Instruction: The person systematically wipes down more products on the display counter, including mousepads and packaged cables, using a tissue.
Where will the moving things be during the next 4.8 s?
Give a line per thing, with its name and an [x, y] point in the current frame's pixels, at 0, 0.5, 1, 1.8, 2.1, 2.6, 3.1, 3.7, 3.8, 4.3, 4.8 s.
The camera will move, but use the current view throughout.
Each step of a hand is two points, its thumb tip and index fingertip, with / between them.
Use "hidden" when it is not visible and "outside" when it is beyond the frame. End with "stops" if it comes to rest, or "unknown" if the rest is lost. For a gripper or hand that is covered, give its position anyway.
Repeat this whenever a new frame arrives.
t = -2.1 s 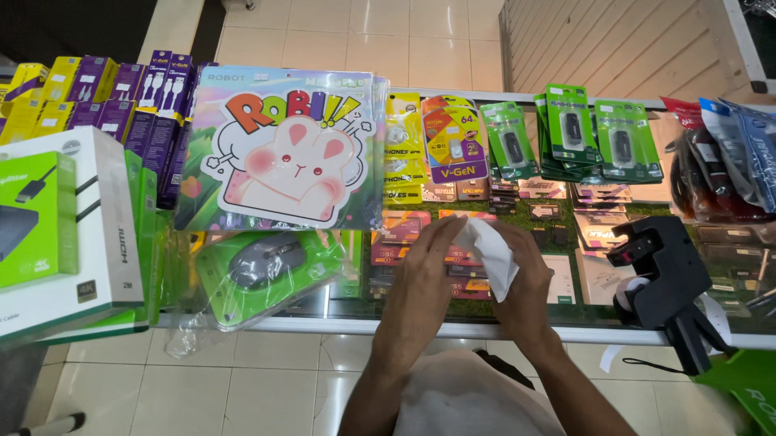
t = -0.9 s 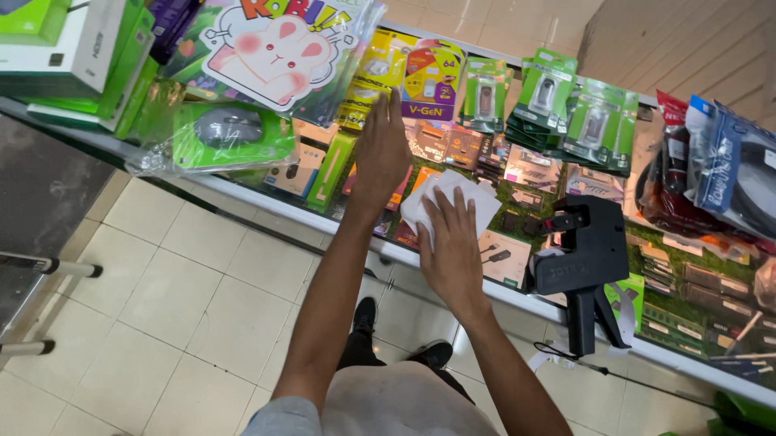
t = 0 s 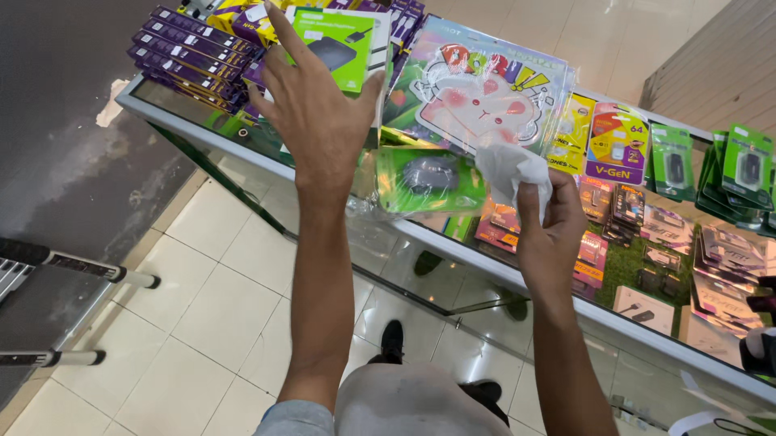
white tissue: [512, 173] [548, 116] [604, 154] [693, 218] [633, 211] [608, 206] [659, 186] [603, 187] [596, 186] [619, 159] [695, 166]
small green HDMI splitter box: [332, 51] [499, 173] [557, 203] [606, 192] [621, 173] [611, 170] [453, 80] [444, 83] stops
large white HDMI cable box: [346, 79] [346, 79] [346, 79] [346, 79] [346, 79] [346, 79] [346, 79] [346, 79] [337, 50] [573, 115] [616, 184]
left hand: [388, 81]/[269, 17] [532, 194]/[494, 111] [582, 216]/[565, 146] [614, 247]/[618, 206] [613, 232]/[602, 195] [592, 233]/[584, 178] [493, 92]/[426, 40] [418, 77]/[282, 22] [403, 99]/[271, 25] [591, 191]/[504, 95] [586, 184]/[576, 167]
right hand: [531, 190]/[531, 186] [519, 158]/[522, 133] [584, 193]/[604, 134] [717, 210]/[697, 224] [611, 221]/[627, 174] [585, 224]/[611, 174] [660, 198]/[667, 164] [605, 200]/[601, 167] [595, 201]/[593, 166] [648, 119]/[608, 99] [684, 175]/[684, 150]

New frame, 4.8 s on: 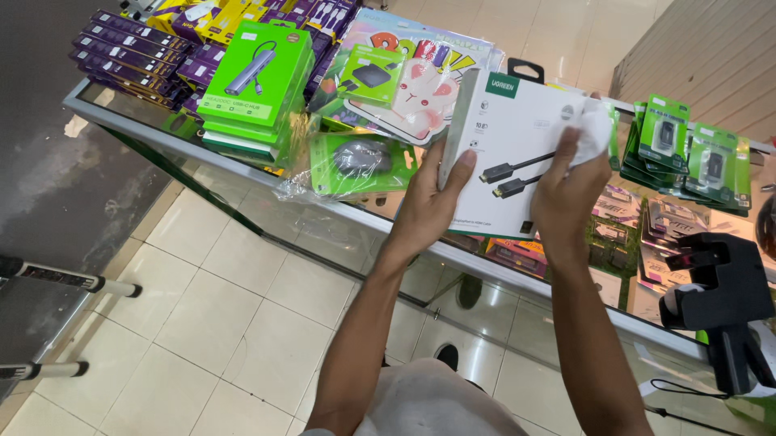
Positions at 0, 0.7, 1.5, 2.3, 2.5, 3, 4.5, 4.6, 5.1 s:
white tissue: [589, 133] [507, 141] [542, 150] [630, 174] [615, 171] [561, 181] [600, 184] [568, 203] [550, 171]
large white HDMI cable box: [519, 157] [544, 179] [524, 185] [546, 218] [537, 211] [509, 222] [507, 238] [501, 228] [511, 207]
left hand: [479, 158]/[480, 144] [493, 178]/[488, 161] [510, 236]/[491, 195] [507, 267]/[482, 216] [501, 257]/[481, 205] [499, 258]/[475, 208] [480, 254]/[473, 210] [472, 235]/[465, 197] [481, 211]/[475, 175]
right hand: [577, 142]/[582, 119] [508, 163]/[528, 111] [559, 165]/[530, 177] [644, 171]/[622, 201] [624, 153]/[622, 213] [529, 189]/[562, 175] [589, 197]/[598, 182] [559, 232]/[571, 212] [507, 221]/[526, 174]

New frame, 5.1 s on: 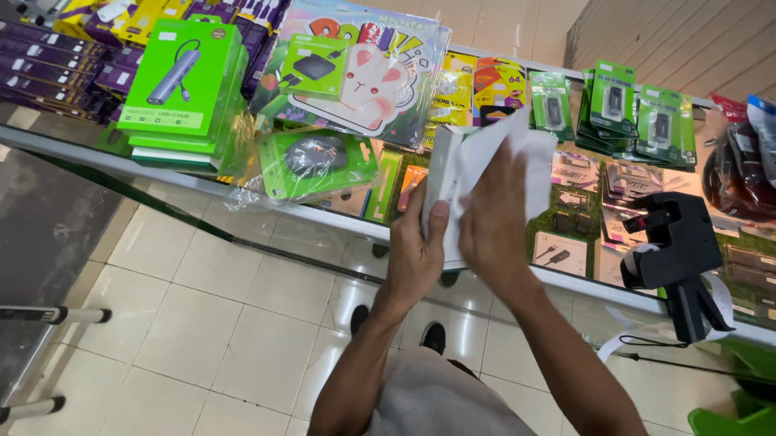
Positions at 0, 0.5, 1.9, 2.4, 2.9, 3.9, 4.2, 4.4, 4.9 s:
white tissue: [503, 157] [516, 125] [440, 54] [436, 39] [397, 71] [537, 124] [524, 171] [524, 200] [538, 196]
large white HDMI cable box: [467, 200] [468, 193] [390, 58] stops
green multiport hub box with round badge: [177, 79] [177, 79] [177, 79] [177, 79] [288, 65] [493, 196] [474, 212] [471, 206] [472, 226]
left hand: [439, 207]/[430, 169] [433, 202]/[427, 172] [337, 139]/[339, 90] [279, 97]/[214, 58] [338, 113]/[197, 49] [492, 243]/[459, 198] [491, 244]/[455, 188] [488, 253]/[430, 186] [492, 271]/[427, 197]
right hand: [466, 212]/[480, 162] [493, 177]/[521, 126] [420, 36]/[424, 78] [425, 48]/[439, 37] [398, 110]/[387, 70] [539, 126]/[530, 130] [490, 182]/[517, 177] [510, 197]/[527, 215] [535, 216]/[525, 229]

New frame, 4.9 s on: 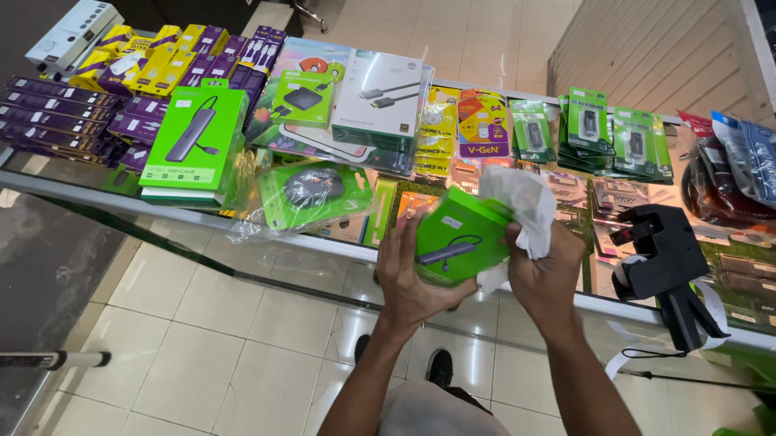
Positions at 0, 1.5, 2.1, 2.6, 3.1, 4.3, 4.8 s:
white tissue: [521, 208] [505, 153] [518, 188] [539, 179] [534, 207] [423, 145] [457, 135]
green multiport hub box with round badge: [461, 240] [481, 219] [457, 208] [474, 211] [463, 211] [370, 97] [370, 97]
green USB-C hub box: [195, 137] [195, 137] [195, 137] [195, 137] [195, 137] [193, 132] [306, 132]
left hand: [484, 282]/[417, 215] [492, 289]/[446, 198] [496, 273]/[435, 190] [468, 256]/[448, 226] [451, 242]/[433, 213] [272, 138]/[173, 121] [349, 182]/[234, 120]
right hand: [520, 226]/[513, 240] [529, 182]/[495, 170] [506, 214]/[485, 197] [513, 200]/[518, 186] [512, 220]/[509, 209] [418, 157]/[419, 138] [450, 176]/[453, 155]

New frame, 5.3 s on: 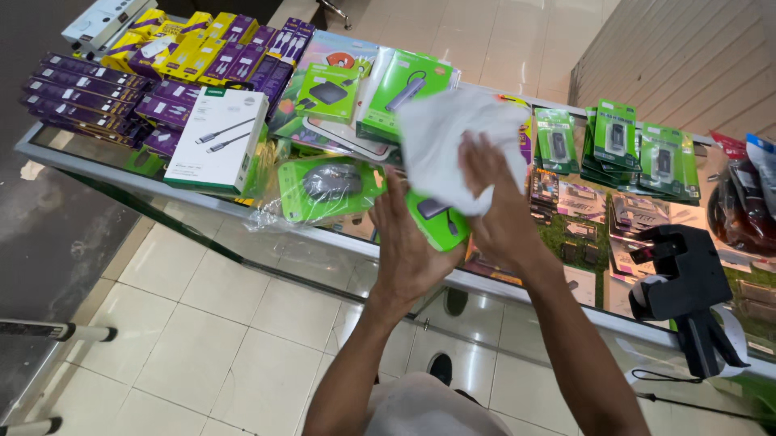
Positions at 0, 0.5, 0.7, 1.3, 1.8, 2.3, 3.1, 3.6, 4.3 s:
white tissue: [461, 145] [510, 123] [488, 149] [537, 172] [553, 206] [542, 164] [533, 252] [489, 186] [511, 192]
green USB-C hub box: [439, 216] [468, 220] [451, 219] [457, 208] [464, 217] [482, 233] [475, 219] [475, 227] [414, 74]
left hand: [467, 248]/[387, 171] [484, 261]/[430, 213] [473, 255]/[413, 212] [470, 257]/[396, 223] [477, 272]/[403, 210] [482, 303]/[438, 208] [484, 280]/[427, 203] [478, 274]/[423, 222] [450, 120]/[370, 65]
right hand: [452, 222]/[445, 167] [500, 176]/[508, 141] [486, 190]/[482, 157] [519, 219]/[526, 196] [529, 200]/[516, 218] [581, 184]/[548, 169] [511, 252]/[503, 248] [485, 239]/[468, 199] [515, 241]/[517, 188]

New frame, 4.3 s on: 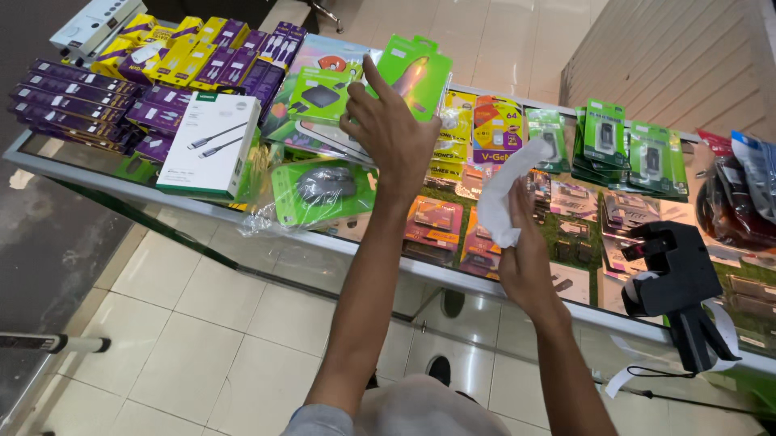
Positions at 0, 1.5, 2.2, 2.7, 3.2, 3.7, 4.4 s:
white tissue: [507, 194] [494, 207] [456, 177] [445, 156] [473, 156] [530, 103] [559, 218]
green USB-C hub box: [410, 79] [384, 67] stops
small white USB-C cable box: [211, 142] [211, 142] [289, 124] [469, 168] [489, 175] [470, 184] [457, 198]
left hand: [445, 123]/[366, 69] [430, 111]/[361, 73] [322, 175]/[197, 127] [438, 216]/[381, 145] [457, 231]/[414, 159] [468, 228]/[421, 179] [474, 255]/[376, 177]
right hand: [513, 242]/[513, 190] [495, 242]/[490, 212] [465, 213]/[463, 172] [424, 206]/[417, 169] [456, 220]/[443, 164] [508, 150]/[506, 106] [563, 218]/[566, 203]

